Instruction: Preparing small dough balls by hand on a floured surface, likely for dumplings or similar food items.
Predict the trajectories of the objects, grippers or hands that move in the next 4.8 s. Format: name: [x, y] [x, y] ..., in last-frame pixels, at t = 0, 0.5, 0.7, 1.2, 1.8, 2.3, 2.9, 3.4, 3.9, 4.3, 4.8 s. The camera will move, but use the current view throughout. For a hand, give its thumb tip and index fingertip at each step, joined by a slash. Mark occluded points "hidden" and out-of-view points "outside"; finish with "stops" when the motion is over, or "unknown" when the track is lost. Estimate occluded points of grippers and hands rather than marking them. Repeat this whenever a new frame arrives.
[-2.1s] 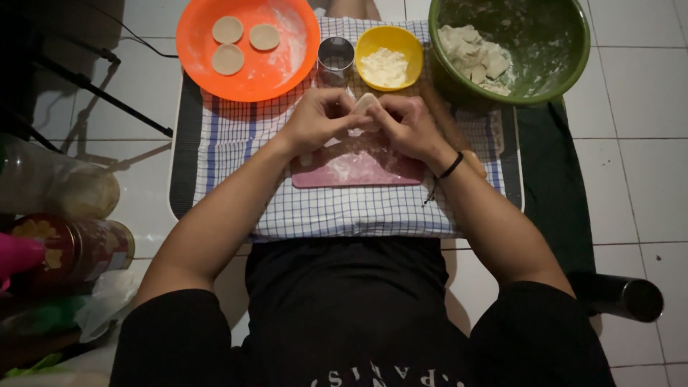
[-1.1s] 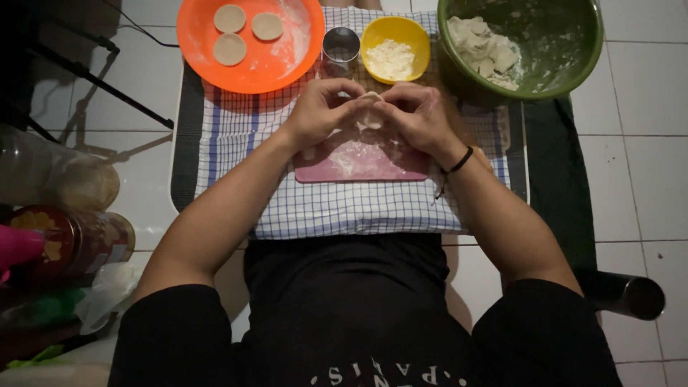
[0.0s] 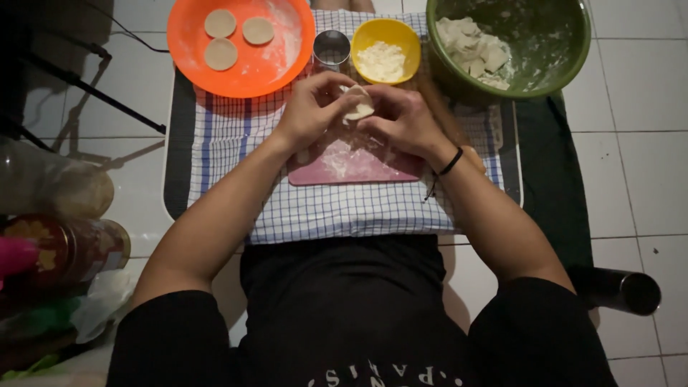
small piece of dough: [358, 102] [363, 100] [365, 99] [366, 99] [368, 102] [370, 94] [367, 100] stops
left hand: [359, 99]/[357, 83] [359, 103]/[356, 90] [363, 115]/[362, 87] [357, 105]/[357, 88] [359, 108]/[359, 106] [360, 104]/[358, 88] [358, 121]/[357, 101] [362, 112]/[355, 108] [362, 106]/[359, 102] [355, 103]/[353, 90] [358, 102]/[356, 97]
right hand: [355, 129]/[356, 96] [359, 113]/[360, 96] [362, 108]/[365, 98] [364, 103]/[364, 97] [362, 110]/[371, 115] [370, 95]/[368, 102] [369, 113]/[368, 107] [366, 111]/[363, 101] [366, 118]/[366, 103] [364, 109]/[365, 102] [365, 107]/[365, 100]

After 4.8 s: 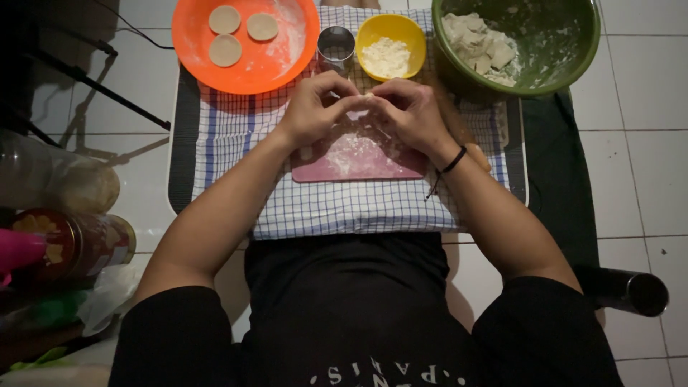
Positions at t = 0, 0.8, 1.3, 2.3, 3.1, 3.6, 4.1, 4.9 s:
left hand: [360, 99]/[359, 94] [366, 104]/[366, 89] [368, 104]/[373, 92] [365, 102]/[366, 102] [363, 109]/[362, 105] [363, 106]/[355, 104] [358, 100]/[357, 98] [364, 103]/[356, 104]
right hand: [368, 104]/[368, 97] [369, 102]/[367, 99] [366, 108]/[368, 110] [364, 111]/[371, 113] [367, 123]/[365, 123] [367, 117]/[367, 116] [365, 118]/[364, 117] [371, 110]/[358, 98]

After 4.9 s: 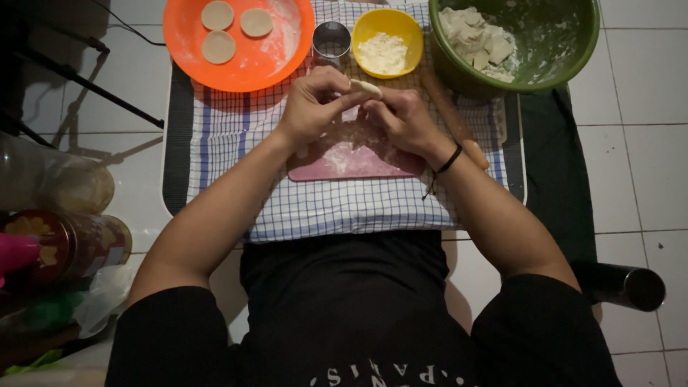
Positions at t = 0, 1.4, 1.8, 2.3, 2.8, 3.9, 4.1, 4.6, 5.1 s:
left hand: [362, 100]/[354, 101] [362, 105]/[364, 101] [365, 103]/[364, 103] [360, 94]/[364, 92] [358, 96]/[362, 68] [356, 98]/[362, 86] [357, 100]/[361, 89] stops
right hand: [369, 107]/[356, 95] [370, 110]/[365, 110] [371, 103]/[368, 109] [371, 104]/[359, 81] [363, 111]/[360, 116] [367, 107]/[363, 92] [365, 108]/[363, 97] [371, 101]/[361, 86] [370, 110]/[361, 86]

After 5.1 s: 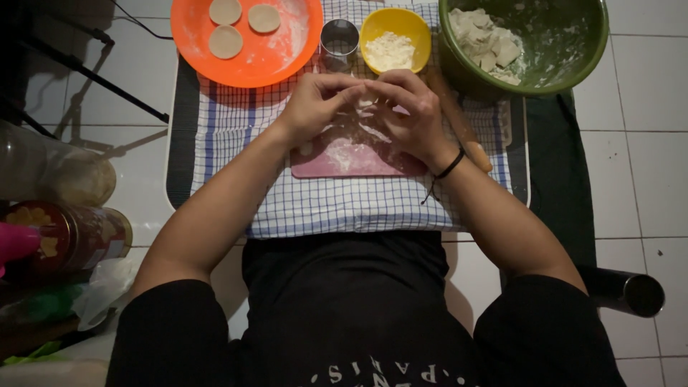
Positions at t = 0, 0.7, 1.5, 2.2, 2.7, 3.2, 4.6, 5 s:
left hand: [361, 93]/[371, 89] [362, 96]/[364, 86] [368, 97]/[373, 90] [365, 103]/[371, 79] [366, 104]/[370, 86] [365, 98]/[369, 80] [368, 114]/[375, 102] [375, 116]/[375, 103]
right hand: [375, 108]/[366, 85] [365, 107]/[365, 91] [375, 96]/[373, 93] [373, 105]/[368, 95] [370, 103]/[373, 89] [374, 104]/[364, 75] [367, 108]/[369, 121] [370, 107]/[369, 119]

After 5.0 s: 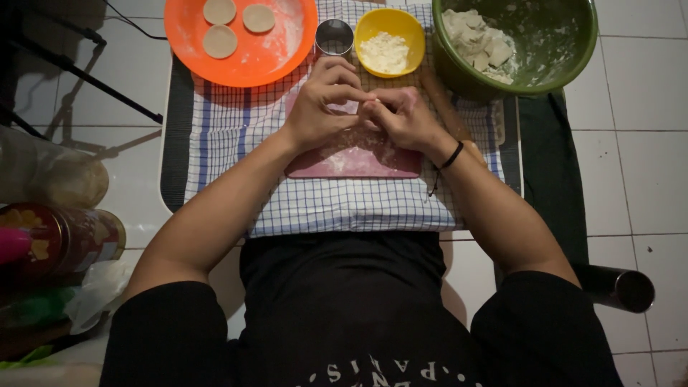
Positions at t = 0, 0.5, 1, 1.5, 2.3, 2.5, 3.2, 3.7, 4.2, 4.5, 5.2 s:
left hand: [371, 116]/[371, 103] [365, 110]/[369, 88] [366, 114]/[364, 89] [376, 118]/[364, 89] [366, 111]/[372, 93] [373, 120]/[374, 90] [372, 116]/[369, 93] [375, 121]/[370, 95] [372, 116]/[373, 92] [373, 122]/[373, 96] [372, 117]/[373, 90]
right hand: [367, 107]/[365, 118] [379, 89]/[358, 93] [369, 99]/[367, 112] [363, 106]/[356, 107] [364, 112]/[359, 114] [366, 107]/[368, 119] [372, 96]/[373, 117] [373, 93]/[368, 117] [369, 100]/[369, 115] [370, 99]/[375, 121] [361, 113]/[359, 113]

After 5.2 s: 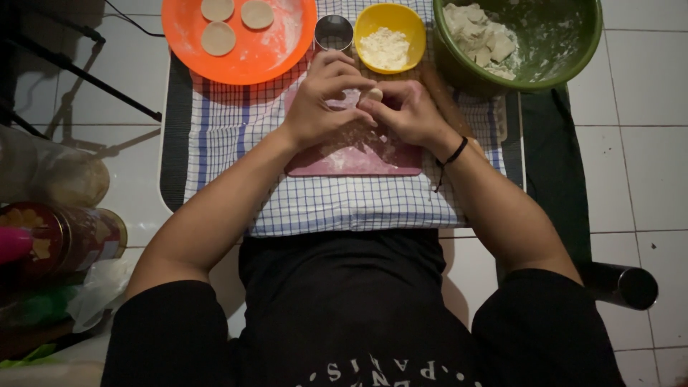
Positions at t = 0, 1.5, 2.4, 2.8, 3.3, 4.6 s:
left hand: [373, 114]/[374, 87] [360, 88]/[364, 85] [369, 94]/[362, 88] [368, 95]/[366, 88] [365, 91]/[370, 83] [359, 90]/[357, 84]
right hand: [362, 110]/[360, 110] [367, 100]/[365, 96] [360, 109]/[359, 94] [364, 105]/[366, 103] [364, 108]/[359, 100] [361, 109]/[366, 114]

